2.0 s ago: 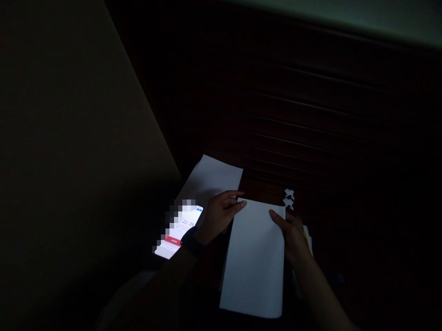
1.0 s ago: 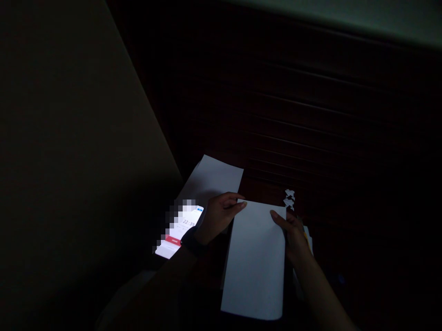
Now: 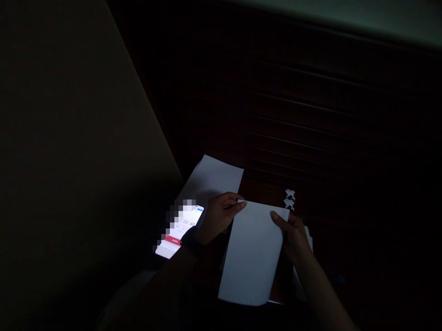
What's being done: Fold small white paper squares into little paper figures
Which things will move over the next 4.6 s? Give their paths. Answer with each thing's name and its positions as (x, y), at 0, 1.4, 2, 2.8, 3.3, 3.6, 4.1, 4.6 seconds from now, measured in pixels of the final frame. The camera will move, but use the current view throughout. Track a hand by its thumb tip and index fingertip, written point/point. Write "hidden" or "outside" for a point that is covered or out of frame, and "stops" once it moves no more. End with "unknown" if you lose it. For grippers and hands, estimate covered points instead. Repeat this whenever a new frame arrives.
white paper sheet: (253, 253) (253, 254) (254, 257) (252, 263) (249, 260) (247, 257) stops

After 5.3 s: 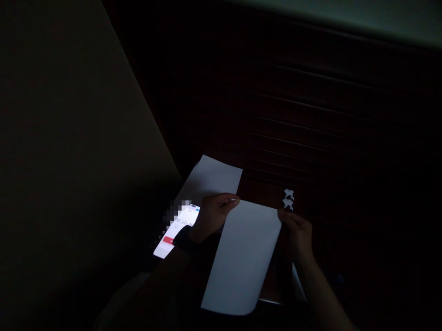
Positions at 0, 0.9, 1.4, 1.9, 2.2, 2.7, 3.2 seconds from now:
white paper sheet: (242, 257) (243, 255) (242, 253) (243, 250) (244, 252) (244, 246) (251, 237)

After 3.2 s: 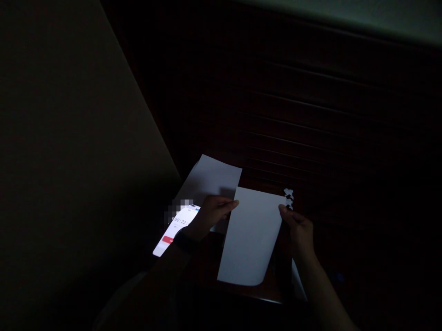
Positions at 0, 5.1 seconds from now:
white paper sheet: (251, 236) (253, 210)
left hand: (237, 202)/(240, 206) (234, 198)/(235, 191)

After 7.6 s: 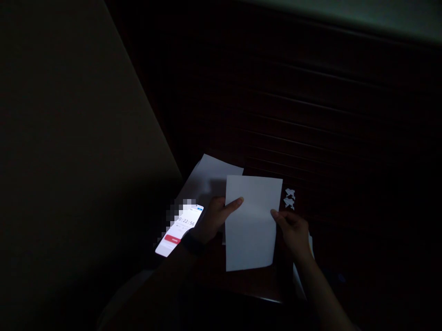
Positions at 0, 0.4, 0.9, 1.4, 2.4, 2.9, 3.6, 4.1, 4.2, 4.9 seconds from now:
white paper sheet: (252, 222) (250, 218) (249, 218) (246, 213) (256, 200) (253, 198) (248, 197) (248, 195) (249, 194) (244, 192)
left hand: (240, 201)/(243, 205) (239, 200)/(243, 206) (236, 197)/(242, 202) (233, 193)/(239, 196) (238, 197)/(248, 202) (236, 195)/(245, 199) (233, 194)/(241, 197) (232, 193)/(240, 195) (232, 193)/(240, 194) (229, 188)/(236, 189)
right hand: (275, 213)/(273, 217) (274, 215)/(270, 216) (273, 215)/(270, 219) (270, 217)/(267, 223) (279, 213)/(275, 216) (275, 214)/(272, 218) (271, 218)/(267, 223) (270, 217)/(268, 224) (269, 218)/(268, 226) (269, 222)/(267, 219)

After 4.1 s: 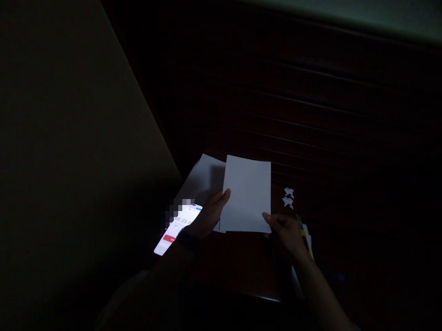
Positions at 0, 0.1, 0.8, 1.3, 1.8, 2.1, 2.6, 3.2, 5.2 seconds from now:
white paper sheet: (247, 195) (247, 194) (243, 192) (244, 193) (239, 204) (241, 230) (252, 243) (243, 281) (266, 280)
left hand: (230, 193)/(238, 194) (230, 193)/(238, 194) (227, 188)/(234, 188) (227, 189)/(235, 190) (220, 205)/(228, 201) (221, 230)/(229, 225) (213, 258)/(209, 235) (253, 261)/(250, 251) (196, 279)/(203, 269)
right hand: (268, 216)/(266, 223) (267, 217)/(267, 225) (267, 221)/(265, 218) (269, 213)/(267, 225) (266, 230)/(262, 234) (273, 257)/(264, 255) (278, 248)/(271, 246) (272, 258)/(259, 254) (301, 275)/(294, 273)

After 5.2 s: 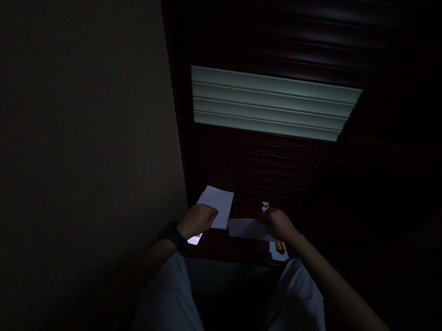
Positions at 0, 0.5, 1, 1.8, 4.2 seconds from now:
white paper sheet: (250, 229) (247, 228) (246, 233) (243, 227) (230, 248)
left hand: (221, 216)/(222, 220) (244, 221)/(243, 223) (234, 223)/(231, 227) (233, 254)/(240, 243) (232, 265)/(234, 265)
right hand: (263, 220)/(262, 223) (256, 225)/(251, 225) (277, 237)/(275, 238) (256, 226)/(253, 228) (240, 263)/(246, 262)

